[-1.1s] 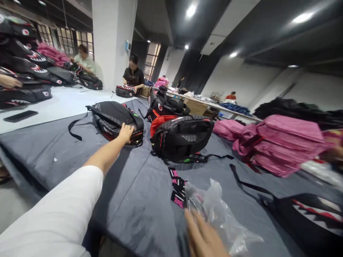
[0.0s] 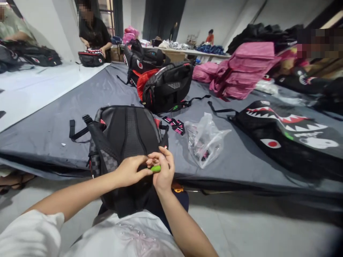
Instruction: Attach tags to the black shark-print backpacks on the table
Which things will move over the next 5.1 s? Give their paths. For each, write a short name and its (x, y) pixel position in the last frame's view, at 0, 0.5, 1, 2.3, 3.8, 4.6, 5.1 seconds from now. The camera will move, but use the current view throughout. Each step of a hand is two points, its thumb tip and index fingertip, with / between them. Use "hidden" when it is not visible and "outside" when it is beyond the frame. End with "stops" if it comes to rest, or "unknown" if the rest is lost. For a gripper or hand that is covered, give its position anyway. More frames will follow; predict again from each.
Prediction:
black shark-print backpack with green logo: (126, 146) (131, 155) (123, 144) (121, 141) (139, 185) (141, 174) (138, 171)
green pen-shaped tool: (155, 168) (183, 150) (176, 144) (164, 135) (158, 181) (164, 159) (164, 152)
left hand: (148, 170)/(148, 163) (161, 132)/(158, 131) (155, 134)/(149, 136) (149, 135)/(144, 137) (146, 155)/(136, 158) (145, 153)/(158, 130) (146, 150)/(153, 128)
right hand: (161, 155)/(160, 150) (176, 140)/(173, 139) (169, 137)/(167, 142) (155, 131)/(155, 137) (150, 162)/(150, 154) (160, 157)/(159, 146) (155, 151)/(156, 146)

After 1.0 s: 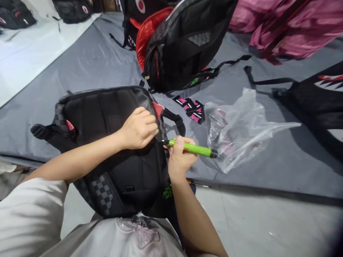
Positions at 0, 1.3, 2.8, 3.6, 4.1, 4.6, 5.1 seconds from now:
black shark-print backpack with green logo: (110, 150) (108, 144) (125, 238) (138, 187) (134, 181) (133, 183) (132, 184)
green pen-shaped tool: (192, 148) (173, 133) (156, 249) (170, 179) (171, 168) (158, 169) (158, 169)
left hand: (158, 133)/(149, 134) (148, 133)/(143, 135) (137, 190)/(121, 189) (144, 155)/(163, 126) (145, 151)/(155, 121) (150, 150)/(156, 123) (145, 150)/(154, 123)
right hand: (180, 137)/(177, 142) (158, 126)/(158, 134) (145, 197)/(140, 210) (163, 176)/(164, 156) (157, 165)/(158, 153) (152, 170)/(145, 164) (153, 170)/(146, 164)

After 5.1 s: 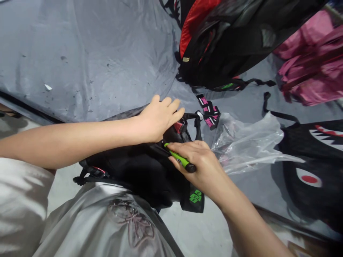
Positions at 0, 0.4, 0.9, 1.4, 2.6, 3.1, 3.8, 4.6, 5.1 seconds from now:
black shark-print backpack with green logo: (140, 163) (142, 164) (144, 170) (145, 169) (140, 161) (132, 157) (140, 153) (136, 155) (159, 197)
green pen-shaped tool: (180, 158) (179, 157) (163, 154) (163, 153) (152, 147) (149, 148) (225, 166) (250, 176) (286, 227)
black and pink tag: hidden hidden hidden hidden hidden hidden hidden (246, 166) (223, 185)
left hand: (163, 135)/(186, 111) (162, 136)/(185, 110) (137, 136)/(177, 103) (135, 123)/(172, 106) (139, 119)/(173, 106) (137, 119)/(170, 104) (134, 115)/(160, 103) (137, 115)/(161, 102) (212, 177)/(220, 175)
right hand: (172, 157)/(167, 150) (172, 157)/(167, 149) (156, 152)/(153, 144) (157, 152)/(154, 144) (145, 143)/(144, 136) (139, 141)/(139, 134) (225, 165)/(229, 157) (254, 183)/(248, 170) (243, 195)/(236, 181)

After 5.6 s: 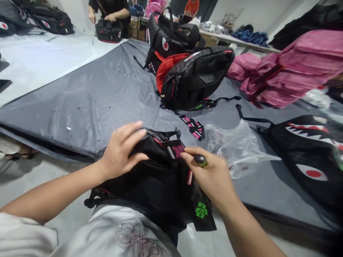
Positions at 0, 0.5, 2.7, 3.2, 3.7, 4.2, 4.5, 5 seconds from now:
black shark-print backpack with green logo: (147, 182) (142, 179) outside stops
black backpack with red lining: (194, 79) (194, 79) (194, 79) (176, 21) (151, 106) (140, 146) (139, 146) (132, 145)
green pen-shaped tool: (200, 160) (149, 165) hidden (302, 149) (212, 151) (190, 166) (182, 181) (182, 178)
left hand: (145, 157)/(148, 137) (132, 158)/(130, 134) (194, 66)/(186, 66) outside unknown
right hand: (179, 154)/(177, 155) (152, 160)/(149, 163) unknown

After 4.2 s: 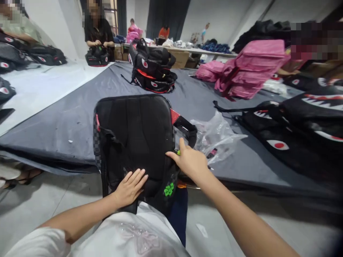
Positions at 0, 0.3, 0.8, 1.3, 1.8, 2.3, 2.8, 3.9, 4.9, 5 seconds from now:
black backpack with red lining: (137, 146) (136, 147) (130, 145) (133, 142) (132, 144) (131, 140) (130, 139) (133, 149) (142, 182) (144, 181)
green pen-shaped tool: (178, 153) (175, 167) (175, 165) (183, 159) (193, 151) (190, 150) (188, 148) (193, 152) (164, 173) (162, 182)
left hand: (141, 189)/(147, 176) (146, 189)/(151, 180) (172, 145)/(162, 136) (164, 148)/(166, 139) (162, 149)/(162, 144) (162, 146)/(164, 143) (161, 145)/(163, 142) (158, 145)/(158, 139) (146, 145)/(150, 128) (147, 144)/(150, 129)
right hand: (168, 150)/(174, 142) (168, 162)/(169, 155) (170, 162)/(170, 156) unknown

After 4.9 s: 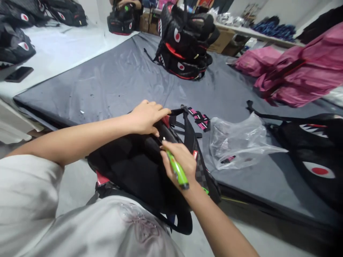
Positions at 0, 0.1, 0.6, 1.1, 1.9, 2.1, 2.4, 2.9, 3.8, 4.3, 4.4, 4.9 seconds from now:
black backpack with red lining: (145, 168) (147, 166) (147, 163) (146, 161) (143, 160) (144, 160) (144, 160) (145, 160) (151, 162) (152, 165) (151, 164) (149, 160)
green pen-shaped tool: (176, 168) (171, 177) (187, 152) (174, 144) (165, 143) (163, 142) (166, 144) (165, 143) (157, 142) (158, 142) (157, 142) (148, 137)
left hand: (159, 132)/(169, 115) (159, 132)/(168, 116) (157, 137)/(176, 111) (156, 133)/(169, 111) (153, 128)/(165, 114) (152, 128)/(163, 113) (153, 129)/(164, 113) (154, 131)/(166, 112) (141, 136)/(160, 108) (139, 125)/(161, 109) stops
right hand: (164, 155)/(160, 145) (163, 159)/(158, 149) (174, 145)/(178, 135) (168, 143)/(163, 139) (161, 142)/(159, 137) (160, 141)/(158, 136) (159, 142)/(159, 137) (162, 143)/(158, 137) (155, 142)/(152, 136) (153, 141)/(151, 135) (152, 142)/(149, 136) (144, 137)/(141, 130)

